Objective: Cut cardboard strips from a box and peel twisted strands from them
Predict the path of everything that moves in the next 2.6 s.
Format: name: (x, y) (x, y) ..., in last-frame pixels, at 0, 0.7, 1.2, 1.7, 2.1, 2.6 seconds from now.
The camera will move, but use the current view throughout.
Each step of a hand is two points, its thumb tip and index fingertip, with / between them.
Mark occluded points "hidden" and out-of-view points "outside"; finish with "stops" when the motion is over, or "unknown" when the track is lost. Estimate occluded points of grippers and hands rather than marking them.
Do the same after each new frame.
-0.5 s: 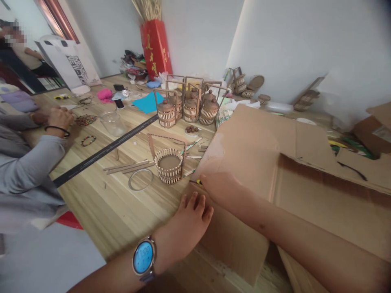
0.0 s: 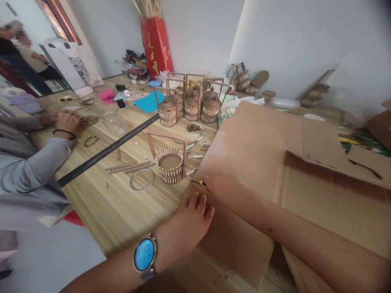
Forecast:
yellow and black utility knife: (204, 185) (218, 193) (235, 202) (251, 212) (247, 205) (234, 203)
left hand: (199, 224)/(210, 208) (198, 224)/(211, 208) (197, 226)/(211, 208) (197, 222)/(211, 208) (199, 248)/(213, 209) (209, 242)/(213, 199)
right hand: (213, 190)/(212, 187) (230, 199)/(226, 198) (249, 208)/(242, 209) (265, 218)/(255, 214) (252, 210)/(254, 210) (241, 207)/(242, 208)

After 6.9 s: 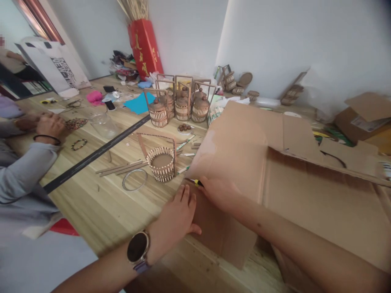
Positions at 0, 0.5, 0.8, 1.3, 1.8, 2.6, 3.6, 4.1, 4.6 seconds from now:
yellow and black utility knife: (199, 183) (198, 183) (198, 183) (196, 183) (215, 192) (239, 204) (248, 211) hidden hidden
left hand: (199, 232)/(192, 194) (200, 231)/(193, 192) (200, 232)/(193, 193) (199, 231)/(193, 191) (198, 232)/(192, 193) (196, 232)/(193, 194) (198, 236)/(204, 187) (197, 234)/(203, 187) (198, 223)/(194, 188)
right hand: (201, 188)/(205, 185) (201, 188)/(204, 185) (202, 188)/(203, 186) (208, 196)/(203, 190) (229, 199)/(224, 199) (250, 209)/(244, 209) (270, 220)/(255, 220) unknown

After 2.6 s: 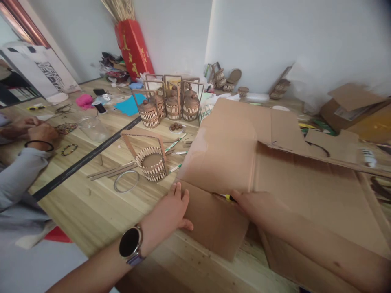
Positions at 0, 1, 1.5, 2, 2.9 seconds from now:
yellow and black utility knife: (230, 198) (239, 204) hidden hidden (290, 197)
flattened cardboard box: (265, 176) (265, 176) (265, 176) (265, 176) (275, 180)
left hand: (190, 228)/(185, 191) (191, 232)/(196, 184) (190, 231)/(195, 184) (190, 219)/(186, 186) (192, 187)/(194, 175)
right hand: (241, 202)/(236, 202) (259, 211)/(245, 212) unknown

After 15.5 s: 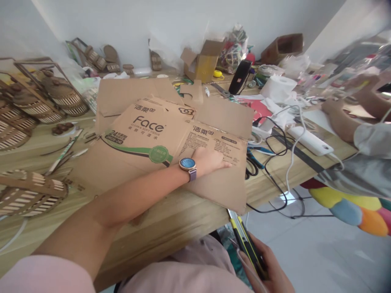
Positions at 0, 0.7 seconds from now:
yellow and black utility knife: (246, 243) (239, 237)
right hand: (243, 250)/(245, 235) (235, 243)/(237, 229)

